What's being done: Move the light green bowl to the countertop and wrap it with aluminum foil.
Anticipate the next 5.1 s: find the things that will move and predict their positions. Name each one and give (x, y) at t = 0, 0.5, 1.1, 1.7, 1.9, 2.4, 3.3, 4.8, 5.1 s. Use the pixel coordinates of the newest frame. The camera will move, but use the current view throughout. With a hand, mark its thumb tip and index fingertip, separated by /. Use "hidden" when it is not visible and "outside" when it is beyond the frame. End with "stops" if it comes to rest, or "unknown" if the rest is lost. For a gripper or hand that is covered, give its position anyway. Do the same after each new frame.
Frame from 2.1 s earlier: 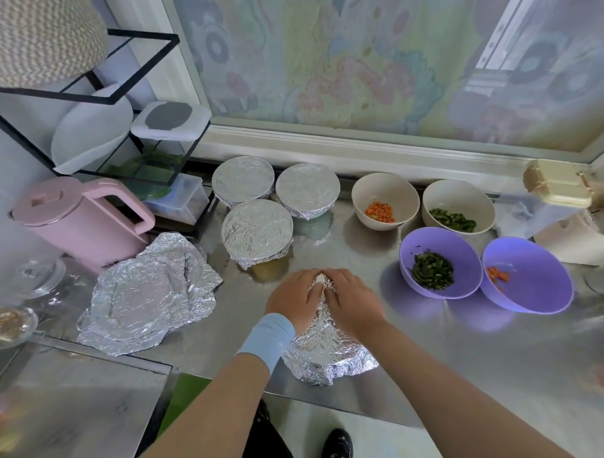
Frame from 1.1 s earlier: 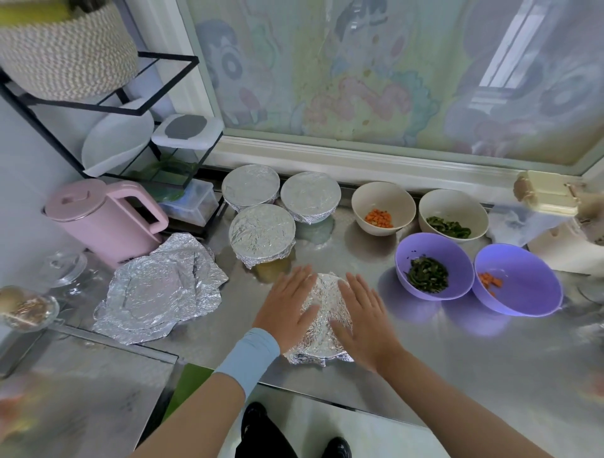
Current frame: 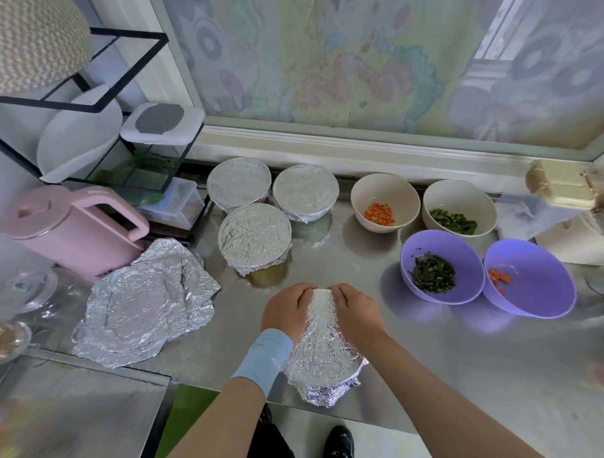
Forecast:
left hand: (306, 288)/(314, 288) (286, 309)/(305, 282) (302, 291)/(308, 279) (312, 290)/(315, 291) (311, 289)/(314, 291) (313, 290)/(317, 291) (289, 297)/(294, 298) (310, 286)/(315, 286) (307, 289)/(312, 291)
right hand: (336, 289)/(328, 292) (351, 315)/(349, 299) (343, 303)/(338, 287) (327, 295)/(325, 294) (326, 293)/(324, 293) (329, 296)/(328, 298) (323, 289)/(319, 293) (328, 294)/(327, 292) (331, 294)/(330, 297)

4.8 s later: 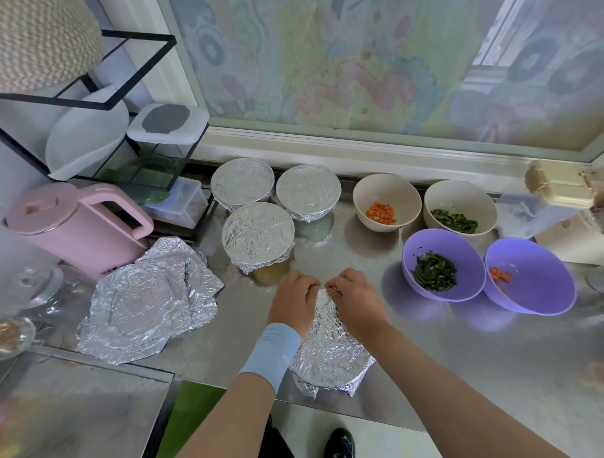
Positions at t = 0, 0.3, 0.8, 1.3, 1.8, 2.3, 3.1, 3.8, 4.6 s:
foil-covered bowl: (327, 341) (328, 342) (331, 344) (332, 337) (335, 343) (336, 344) (340, 346) (329, 337) (331, 341)
left hand: (313, 283)/(318, 283) (311, 286)/(316, 288) (322, 287)/(324, 289) (313, 291)/(324, 283) (315, 289)/(320, 289) (319, 290)/(324, 293) (319, 292)/(325, 291) (300, 290)/(307, 292) (309, 288)/(314, 290)
right hand: (331, 291)/(330, 289) (334, 291)/(333, 294) (341, 294)/(339, 296) (344, 287)/(341, 289) (337, 292)/(335, 293) (339, 290)/(337, 294) (346, 295)/(343, 297) (336, 283)/(332, 290) (332, 292)/(329, 287)

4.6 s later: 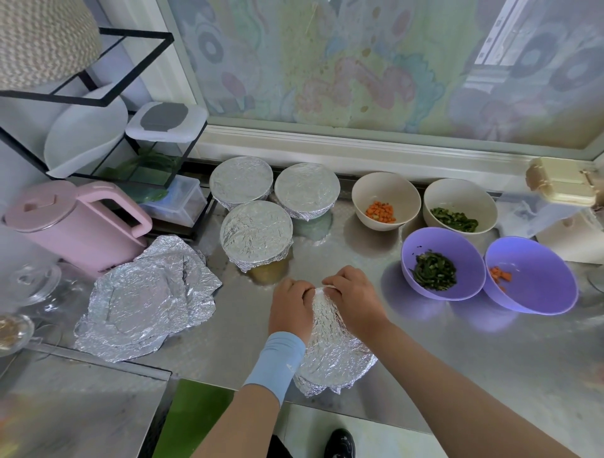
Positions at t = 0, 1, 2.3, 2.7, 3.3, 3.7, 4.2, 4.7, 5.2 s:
foil-covered bowl: (328, 340) (328, 345) (335, 345) (334, 344) (337, 346) stops
left hand: (306, 287)/(312, 289) (310, 290)/(316, 294) (316, 291)/(322, 294) (304, 297)/(312, 292) (336, 311)/(333, 285) (335, 301)/(334, 283) (337, 304)/(337, 283) (318, 302)/(317, 280) (310, 316)/(315, 299)
right hand: (330, 290)/(327, 286) (331, 294)/(328, 294) (340, 294)/(338, 297) (349, 295)/(345, 300) (349, 320)/(344, 293) (362, 307)/(357, 296) (361, 304)/(351, 294) (361, 301)/(353, 289) (366, 309)/(356, 296)

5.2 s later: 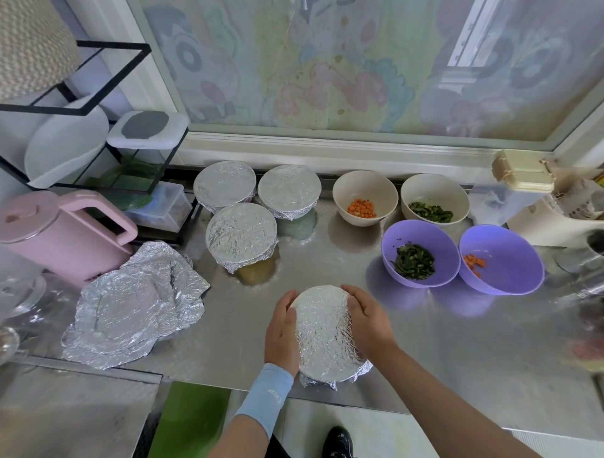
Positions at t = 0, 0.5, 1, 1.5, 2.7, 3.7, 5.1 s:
foil-covered bowl: (327, 335) (319, 323) stops
left hand: (295, 309)/(300, 294) (328, 355)/(303, 292) (324, 368)/(299, 292) (283, 315)/(274, 297) (309, 279)/(310, 267) (297, 280)/(300, 272) (306, 275)/(311, 277)
right hand: (350, 300)/(340, 288) (334, 307)/(339, 282) (317, 366)/(328, 296) (342, 313)/(355, 289) (327, 278)/(320, 272) (321, 278)/(318, 272) (321, 274)/(319, 276)

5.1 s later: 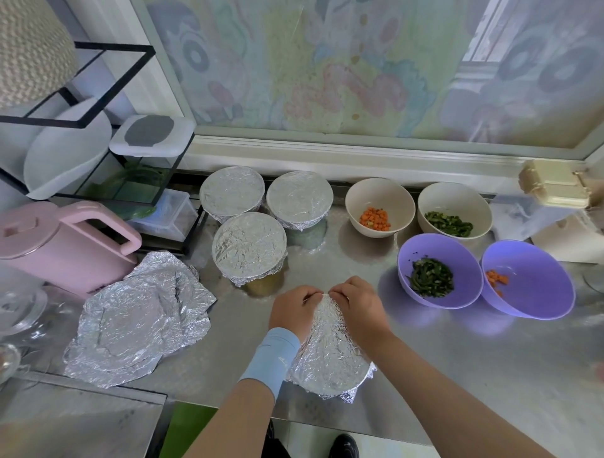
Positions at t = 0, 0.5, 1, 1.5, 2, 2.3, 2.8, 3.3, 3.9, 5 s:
foil-covered bowl: (327, 347) (328, 346) (331, 349) (331, 350) (332, 350) (333, 351) (334, 355) stops
left hand: (318, 294)/(323, 295) (316, 296)/(326, 293) (302, 300)/(313, 297) (313, 298)/(320, 297) (310, 297)/(318, 298) (306, 299)/(314, 298) (320, 295)/(324, 296) (321, 294)/(325, 298) (325, 300)/(331, 299) (311, 306)/(317, 288)
right hand: (333, 292)/(331, 294) (330, 294)/(329, 296) (333, 295)/(331, 299) (329, 295)/(326, 298) (330, 298)/(330, 301) (326, 297)/(328, 299) (338, 298)/(334, 306) (336, 297)/(329, 299) (343, 302)/(341, 313) (341, 312)/(335, 297)

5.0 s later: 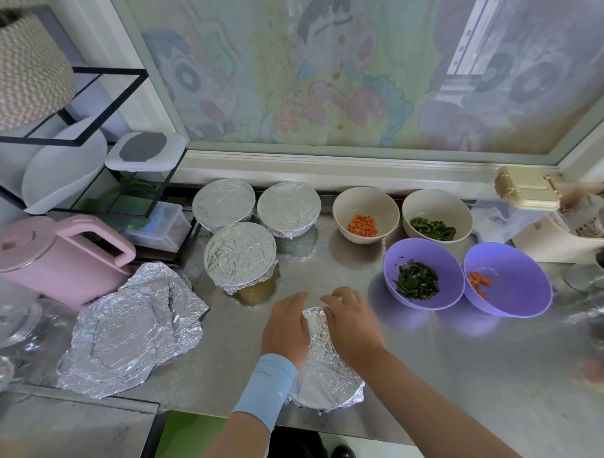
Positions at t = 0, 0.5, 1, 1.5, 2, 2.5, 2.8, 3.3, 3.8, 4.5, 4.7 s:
foil-covered bowl: (323, 360) (324, 365) (321, 358) (322, 364) (325, 364) (327, 367) (326, 365) (320, 334) (314, 327) (315, 320) (317, 317)
left hand: (299, 311)/(306, 293) (302, 312)/(311, 307) (299, 317)/(301, 308) (301, 312)/(308, 299) (317, 312)/(316, 299) (340, 347)/(327, 305) (314, 347)/(303, 314) (287, 320)/(280, 299) (286, 317)/(272, 292) (285, 319)/(275, 303) (288, 319)/(277, 301)
right hand: (329, 316)/(323, 301) (337, 322)/(326, 310) (326, 317)/(322, 308) (330, 317)/(322, 313) (330, 315)/(322, 307) (343, 323)/(331, 316) (350, 331)/(344, 315) (347, 308)/(356, 283) (323, 323)/(339, 285) (302, 366)/(300, 298) (308, 363)/(303, 299)

